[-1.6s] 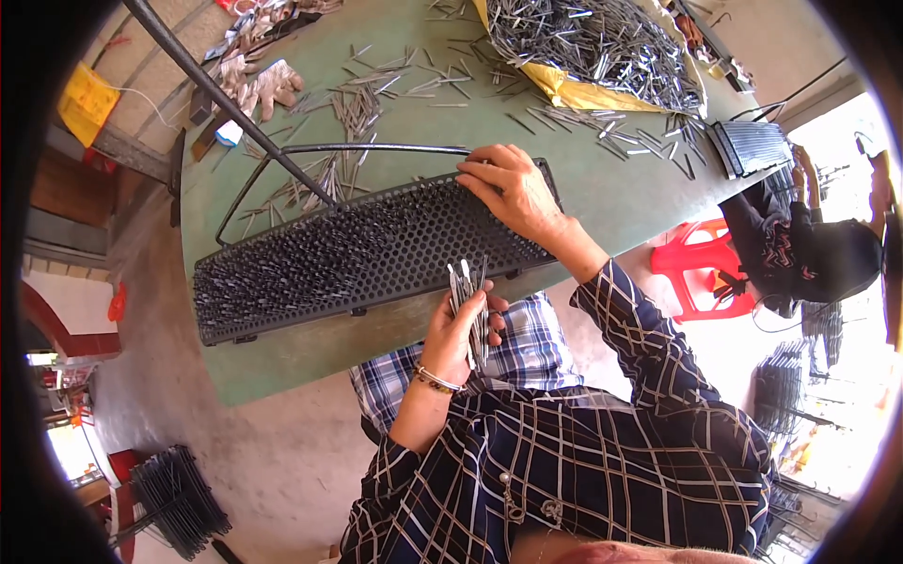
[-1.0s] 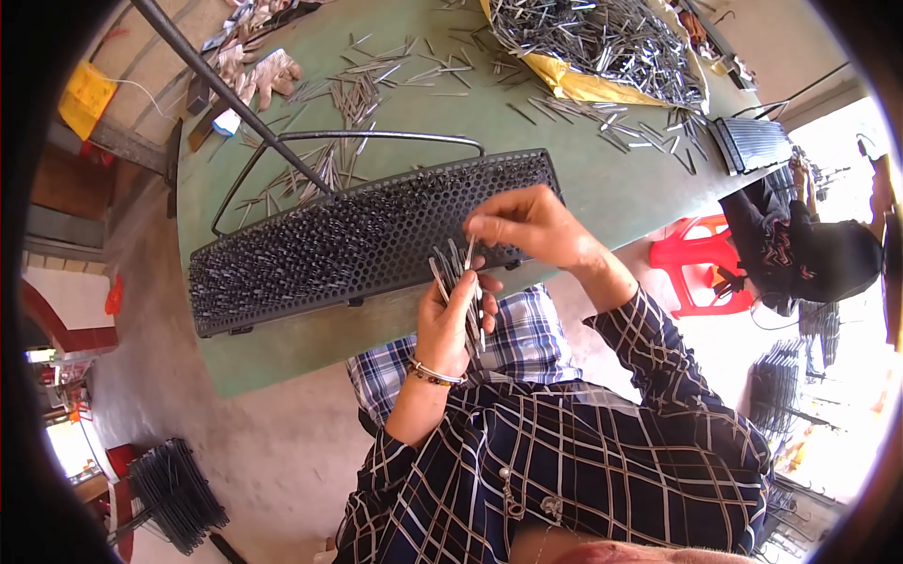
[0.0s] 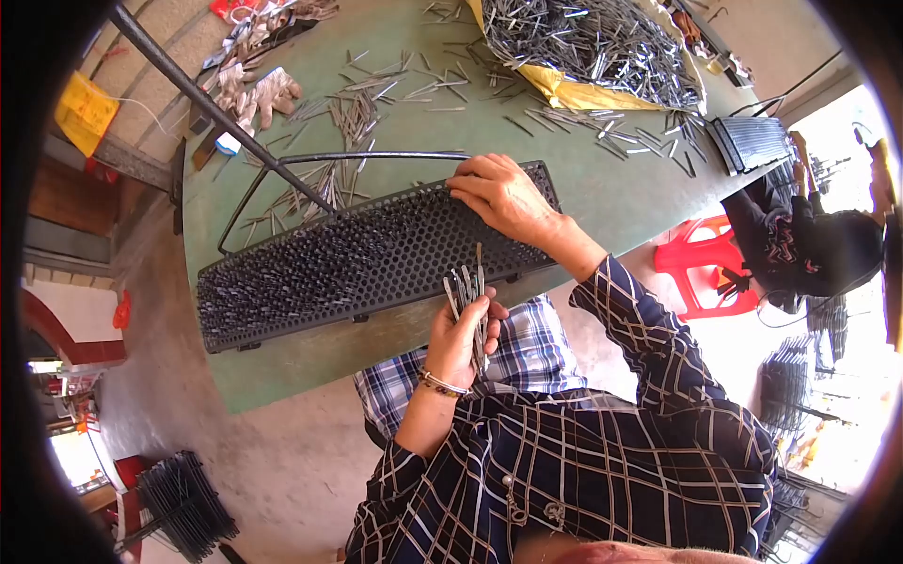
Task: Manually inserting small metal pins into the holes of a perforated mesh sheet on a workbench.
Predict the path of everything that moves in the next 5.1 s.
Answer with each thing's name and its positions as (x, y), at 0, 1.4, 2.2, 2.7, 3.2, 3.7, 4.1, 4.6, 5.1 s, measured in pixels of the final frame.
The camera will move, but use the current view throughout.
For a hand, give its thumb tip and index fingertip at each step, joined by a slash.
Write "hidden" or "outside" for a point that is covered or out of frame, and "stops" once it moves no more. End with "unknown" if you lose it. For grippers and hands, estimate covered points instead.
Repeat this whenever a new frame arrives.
bundle of metal pins: (470, 306) (466, 299) (473, 306) (464, 303) (463, 312) (465, 311) (438, 310) (442, 300) (448, 305)
left hand: (481, 300)/(491, 294) (477, 289)/(485, 276) (482, 295)/(492, 289) (477, 292)/(488, 285) (476, 295)/(486, 286) (478, 298)/(489, 292) (442, 287)/(451, 284) (454, 291)/(459, 294) (460, 293)/(465, 296)
right hand: (459, 194)/(455, 180) (473, 251)/(475, 240) (463, 186)/(463, 167) (464, 208)/(464, 193) (458, 206)/(457, 202) (445, 188)/(443, 179) (440, 230)/(442, 229) (449, 202)/(449, 194) (431, 208)/(426, 195)

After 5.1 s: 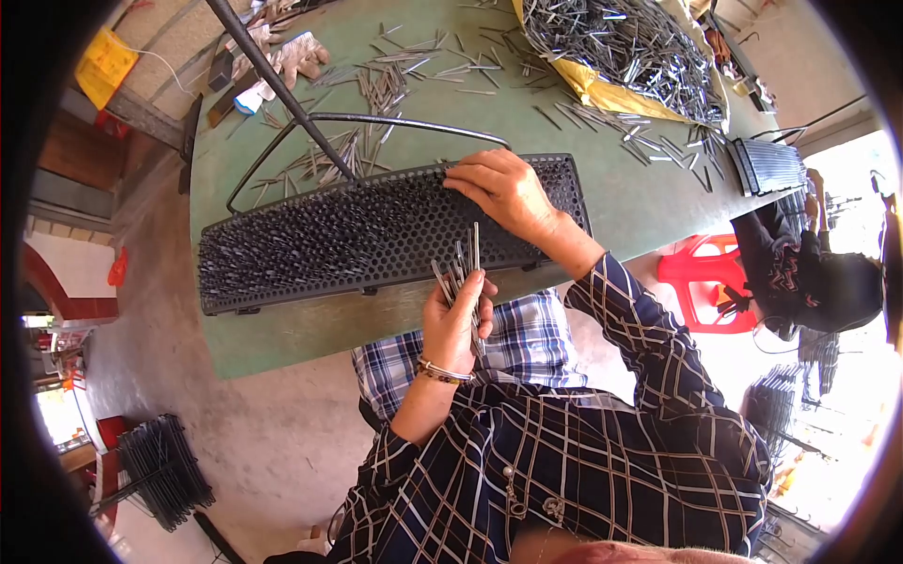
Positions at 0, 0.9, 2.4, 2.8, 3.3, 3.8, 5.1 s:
bundle of metal pins: (464, 286) (454, 281) (466, 290) (473, 301) (473, 298) (476, 294) (476, 302)
right hand: (459, 185)/(455, 172) (465, 198)/(466, 183) (470, 225)/(467, 212) (466, 176)/(464, 164) (454, 200)/(454, 186) (481, 229)/(483, 226) (486, 178)/(479, 164)

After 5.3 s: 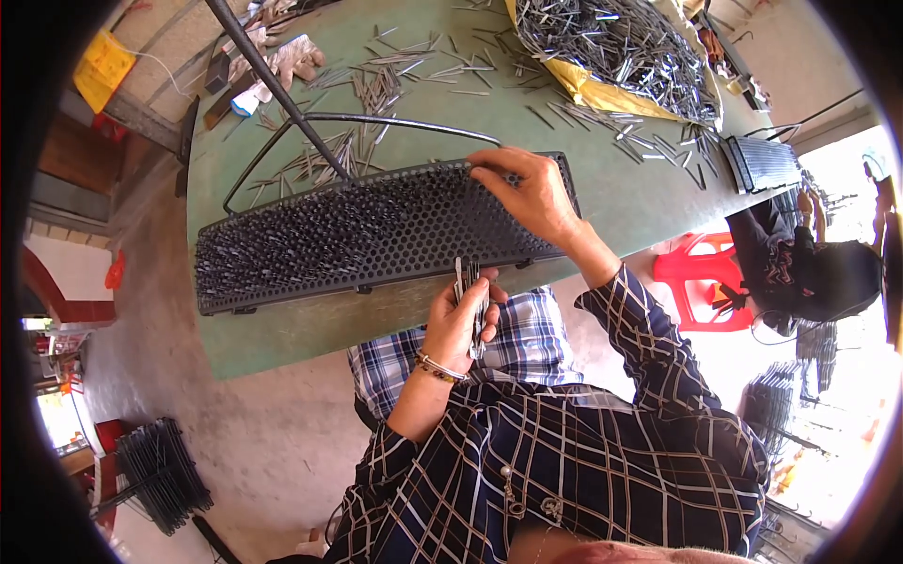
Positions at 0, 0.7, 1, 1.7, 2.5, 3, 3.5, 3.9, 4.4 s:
left hand: (481, 281)/(492, 277) (485, 285)/(494, 276) (483, 282)/(492, 271) (483, 284)/(494, 276) (490, 291)/(496, 279) (483, 283)/(490, 271) (490, 282)/(500, 273) (492, 277)/(504, 271) (492, 296)/(500, 286)
right hand: (481, 174)/(477, 159) (466, 198)/(460, 182) (478, 195)/(476, 186) (499, 159)/(499, 155) (480, 181)/(480, 171) (481, 226)/(483, 218) (496, 211)/(490, 210) (504, 158)/(505, 147) (499, 197)/(499, 182)

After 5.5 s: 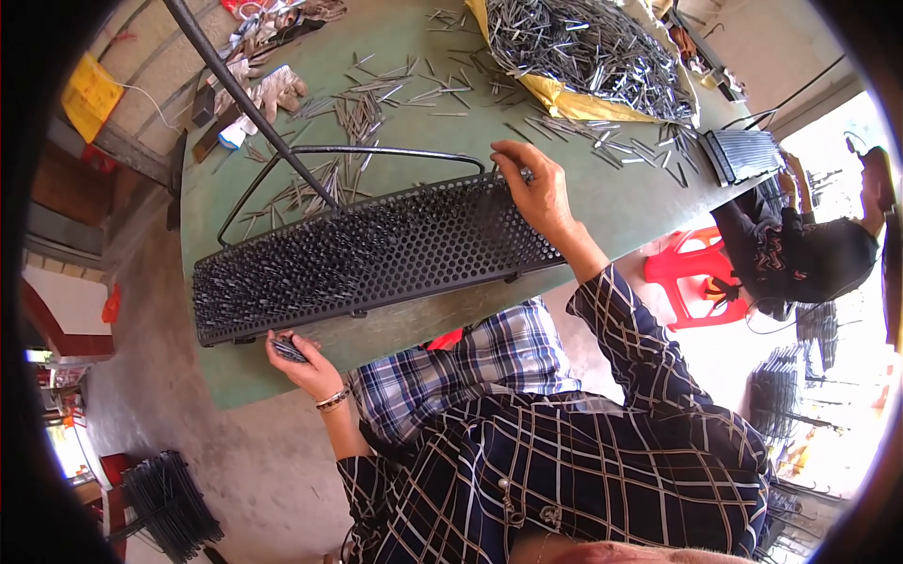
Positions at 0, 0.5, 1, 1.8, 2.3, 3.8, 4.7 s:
bundle of metal pins: (288, 348) (437, 351) (478, 315) (483, 293) (488, 307) (488, 316) (484, 304)
left hand: (294, 337)/(268, 330) (446, 354)/(452, 343) (492, 306)/(500, 294) (498, 283)/(502, 269) (487, 281)/(503, 284) (496, 296)/(506, 291) (494, 286)/(503, 277)
right hand: (502, 159)/(500, 146) (498, 172)/(494, 162) (498, 181)/(494, 169) (504, 199)/(499, 200) (502, 168)/(501, 160) (494, 178)/(497, 164) (510, 184)/(506, 180)

